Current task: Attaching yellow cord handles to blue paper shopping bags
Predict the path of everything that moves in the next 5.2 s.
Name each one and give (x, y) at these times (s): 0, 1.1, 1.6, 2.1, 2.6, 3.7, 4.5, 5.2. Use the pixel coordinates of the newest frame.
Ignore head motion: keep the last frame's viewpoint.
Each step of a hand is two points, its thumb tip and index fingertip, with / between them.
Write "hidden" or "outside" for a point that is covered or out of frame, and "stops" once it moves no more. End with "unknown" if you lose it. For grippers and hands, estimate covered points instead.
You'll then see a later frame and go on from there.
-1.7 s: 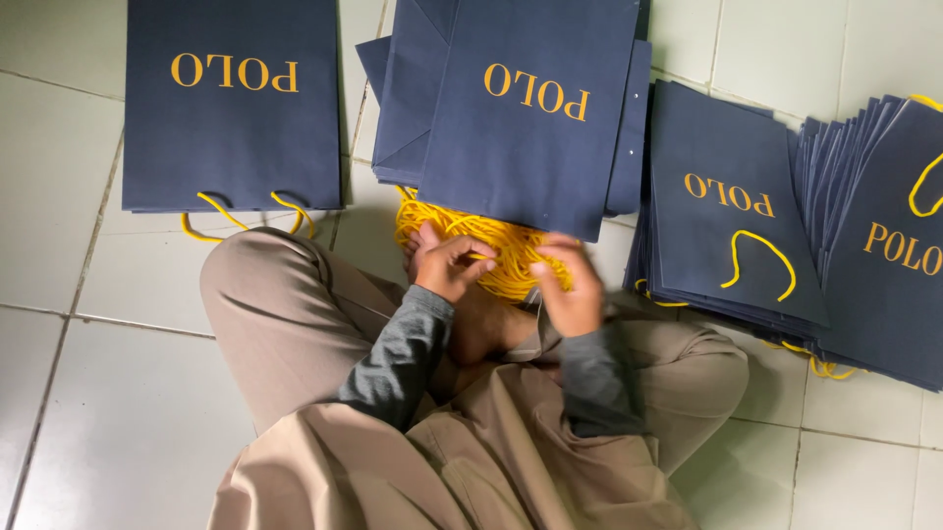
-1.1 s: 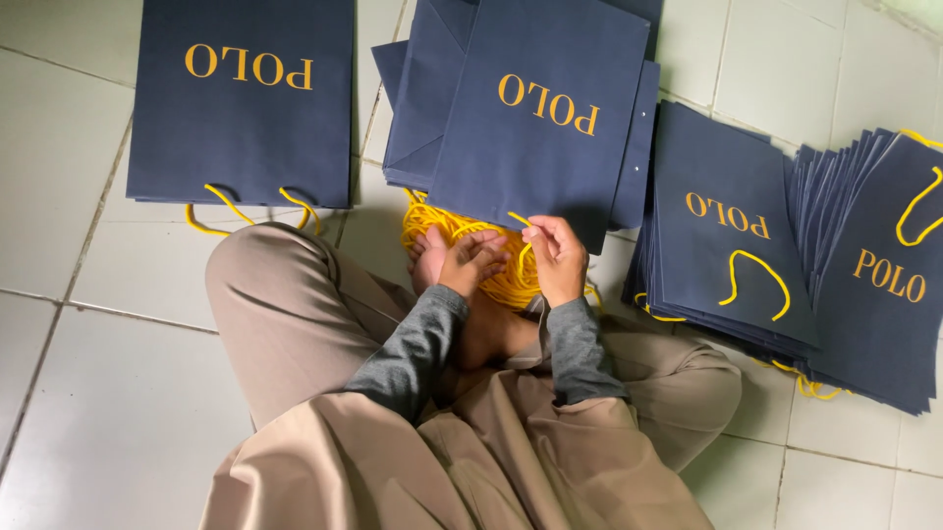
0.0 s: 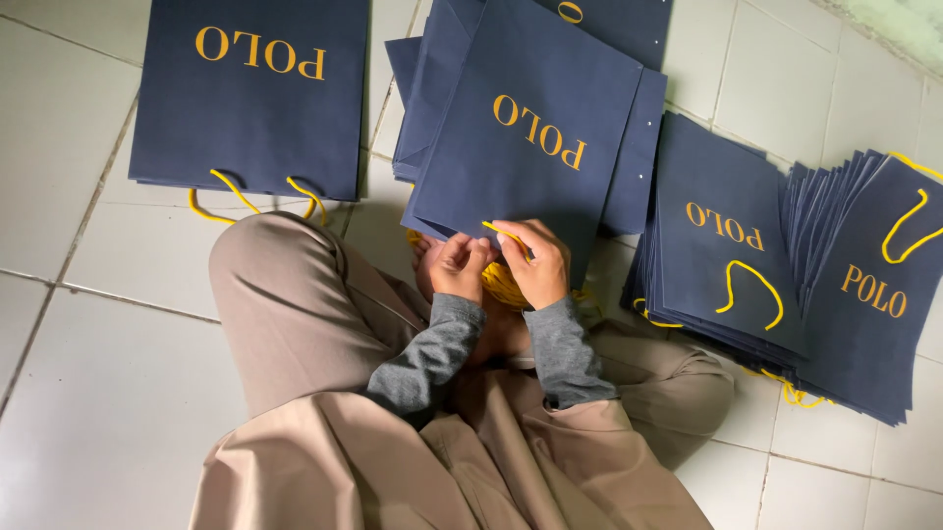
yellow cord handle: (523, 250) (494, 225) (498, 225) (501, 225) hidden (513, 242) (509, 270) (512, 258)
right hand: (499, 234)/(492, 223) (497, 218)/(498, 222) (494, 219)/(488, 226) (491, 225)/(491, 223) (495, 223)/(496, 227) (490, 228)/(483, 223) (485, 236)/(465, 222) (488, 225)/(474, 181)

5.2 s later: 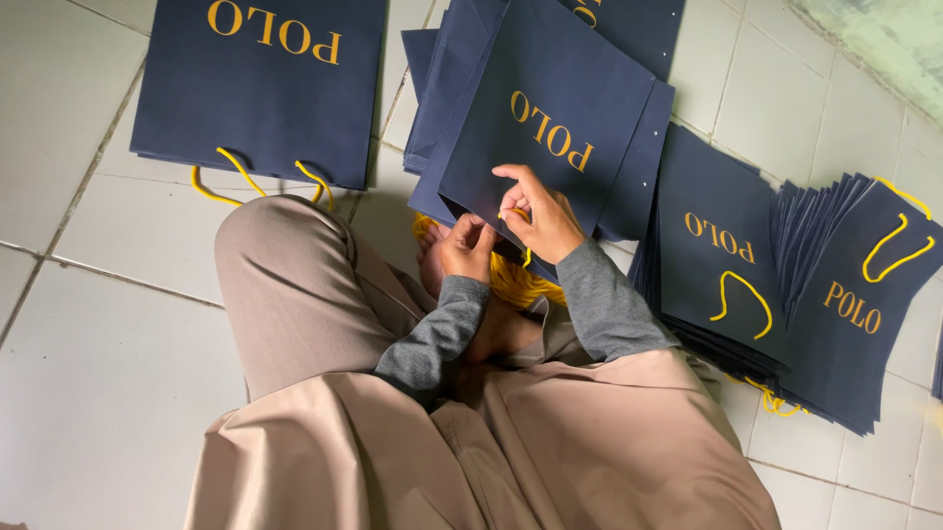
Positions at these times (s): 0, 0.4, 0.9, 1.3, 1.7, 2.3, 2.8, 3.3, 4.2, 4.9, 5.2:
yellow cord handle: (528, 250) (513, 262) (534, 256) (529, 234) (530, 224) (531, 221) (522, 211) (537, 229) (540, 207) stops
left hand: (492, 224)/(490, 224) (493, 221)/(493, 222) (492, 222)/(494, 228) (489, 219)/(489, 221) (493, 215)/(494, 216) (503, 213)/(496, 209) (507, 257)/(501, 246) (517, 235)/(510, 228) (509, 239)/(503, 237) (519, 244)/(511, 237) (519, 244)/(510, 230)
right hand: (506, 217)/(495, 172) (503, 211)/(489, 183) (505, 217)/(517, 174) (503, 226)/(507, 182) (516, 233)/(514, 179) (516, 229)/(518, 171) (524, 220)/(533, 165) (535, 238)/(547, 180) (564, 236)/(567, 222) (541, 232)/(539, 220) (533, 236)/(542, 214)

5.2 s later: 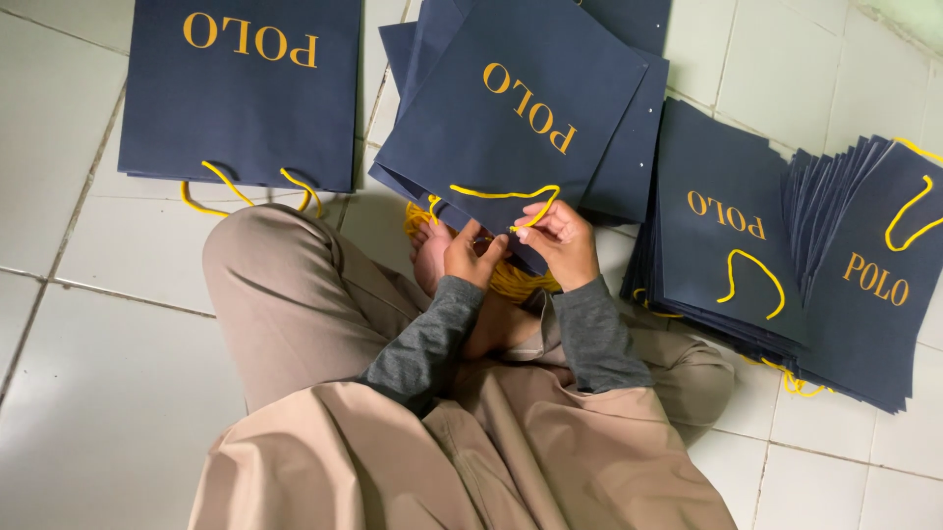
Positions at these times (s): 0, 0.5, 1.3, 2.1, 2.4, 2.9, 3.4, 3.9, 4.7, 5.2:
yellow cord handle: (522, 194) (521, 188) (518, 186) (508, 192) (508, 190) (502, 190) (512, 192) (511, 187) stops
right hand: (517, 231)/(525, 208) (516, 227)/(526, 198) (516, 225)/(521, 196) (503, 232)/(501, 219) (505, 233)/(502, 224) stops

